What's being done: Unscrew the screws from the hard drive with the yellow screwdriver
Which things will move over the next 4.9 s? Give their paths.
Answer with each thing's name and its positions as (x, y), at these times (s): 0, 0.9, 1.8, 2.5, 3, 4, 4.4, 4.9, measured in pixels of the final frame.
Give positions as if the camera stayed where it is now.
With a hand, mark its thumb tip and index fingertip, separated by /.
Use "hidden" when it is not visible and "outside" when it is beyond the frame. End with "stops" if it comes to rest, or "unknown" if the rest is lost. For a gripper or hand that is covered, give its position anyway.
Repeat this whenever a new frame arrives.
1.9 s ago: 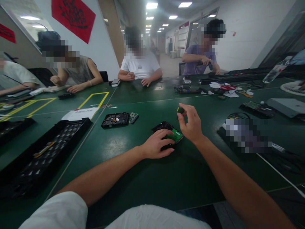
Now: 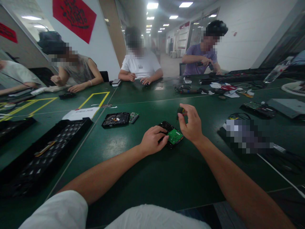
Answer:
left hand: (168, 137)/(169, 137) (167, 135)/(168, 136) (167, 134)/(168, 131) (160, 123)/(159, 122) (163, 125)/(162, 122) (164, 127)/(163, 124) (165, 128)/(164, 124) (167, 130)/(165, 126)

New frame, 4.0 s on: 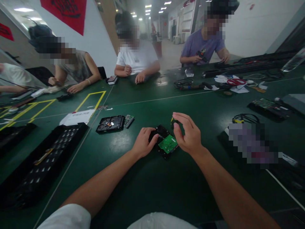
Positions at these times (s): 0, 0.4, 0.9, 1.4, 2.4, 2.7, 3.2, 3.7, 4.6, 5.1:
yellow and black screwdriver: (173, 122) (173, 126) (174, 124) (177, 123) (186, 126) (189, 122) (187, 121) (185, 123) stops
left hand: (157, 135)/(157, 131) (158, 137)/(157, 131) (160, 139)/(159, 133) (166, 155)/(160, 134) (178, 170)/(174, 139) (181, 170)/(180, 142) (181, 170)/(178, 142) (179, 164)/(177, 142) stops
right hand: (176, 125)/(172, 117) (172, 128)/(170, 120) (172, 127)/(171, 119) (171, 124)/(172, 119) (180, 126)/(181, 118) (187, 123)/(185, 116) (184, 124)/(182, 115) (183, 125)/(181, 116) (182, 126)/(181, 115) (180, 126)/(181, 116)

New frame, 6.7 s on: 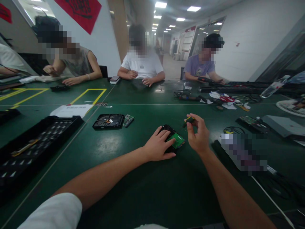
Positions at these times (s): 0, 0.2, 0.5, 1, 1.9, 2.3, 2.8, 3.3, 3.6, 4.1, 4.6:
yellow and black screwdriver: (189, 120) (187, 123) (188, 121) (182, 117) stops
right hand: (188, 123)/(190, 114) (184, 125)/(186, 117) (188, 123)/(189, 113) (180, 109)/(180, 109) (182, 113)/(180, 116) (183, 115)/(180, 116) (182, 115)/(182, 117) (184, 114)/(182, 114) stops

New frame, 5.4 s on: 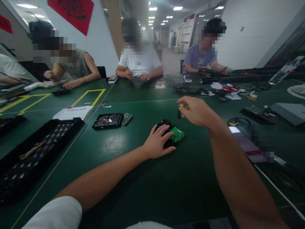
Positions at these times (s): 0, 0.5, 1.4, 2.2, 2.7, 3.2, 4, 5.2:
right hand: (180, 107)/(176, 103) (179, 107)/(177, 105) (179, 106)/(176, 106) (178, 106)/(175, 109) (180, 106)/(176, 108) (180, 107)/(178, 109) (181, 108)/(178, 107) (180, 108)/(176, 106)

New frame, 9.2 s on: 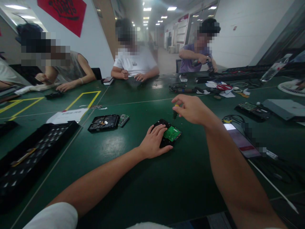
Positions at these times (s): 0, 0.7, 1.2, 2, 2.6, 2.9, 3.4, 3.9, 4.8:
left hand: (172, 148)/(169, 129) (170, 144)/(165, 136) (170, 145)/(168, 136) (170, 146)/(171, 137) (171, 149)/(173, 139) (171, 148)/(173, 135) (171, 146)/(169, 132) stops

